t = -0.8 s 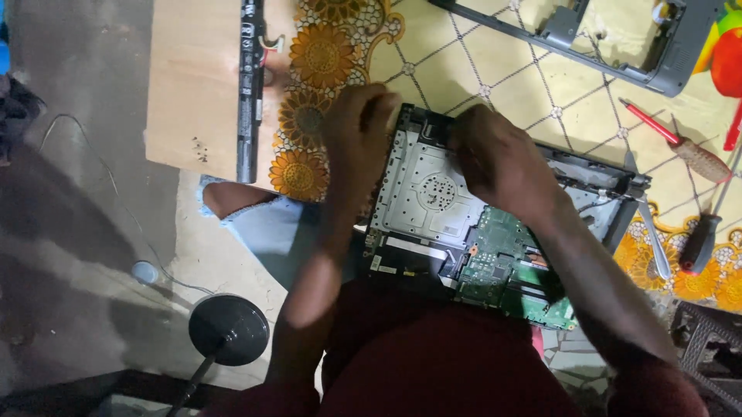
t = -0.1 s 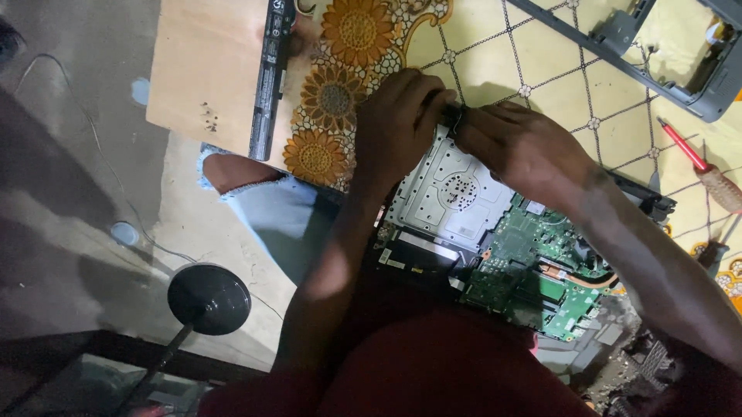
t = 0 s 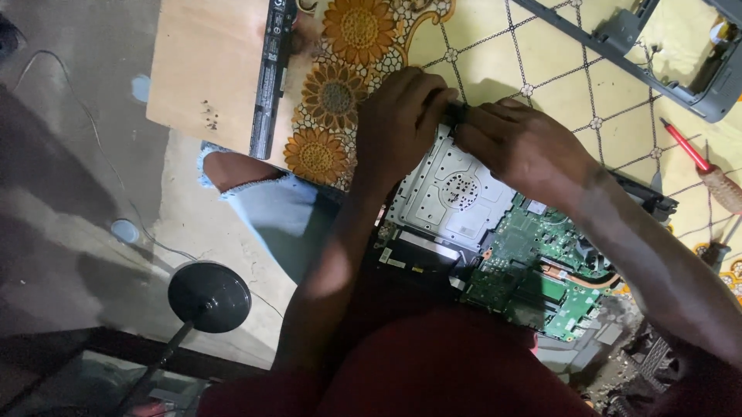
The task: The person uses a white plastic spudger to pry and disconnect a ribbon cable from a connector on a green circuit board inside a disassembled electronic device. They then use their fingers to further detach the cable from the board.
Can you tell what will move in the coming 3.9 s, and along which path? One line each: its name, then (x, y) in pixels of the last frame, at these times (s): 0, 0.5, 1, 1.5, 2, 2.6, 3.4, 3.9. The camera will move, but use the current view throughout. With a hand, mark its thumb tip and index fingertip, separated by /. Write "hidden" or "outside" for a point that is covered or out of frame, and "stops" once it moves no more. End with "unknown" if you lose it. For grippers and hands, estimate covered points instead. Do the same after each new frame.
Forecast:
right hand: (509, 107)/(486, 109) (505, 106)/(487, 107) (474, 141)/(468, 153) (471, 133)/(472, 153) (468, 142)/(468, 150) (466, 132)/(473, 155) (460, 124)/(465, 146) (462, 145)/(464, 156)

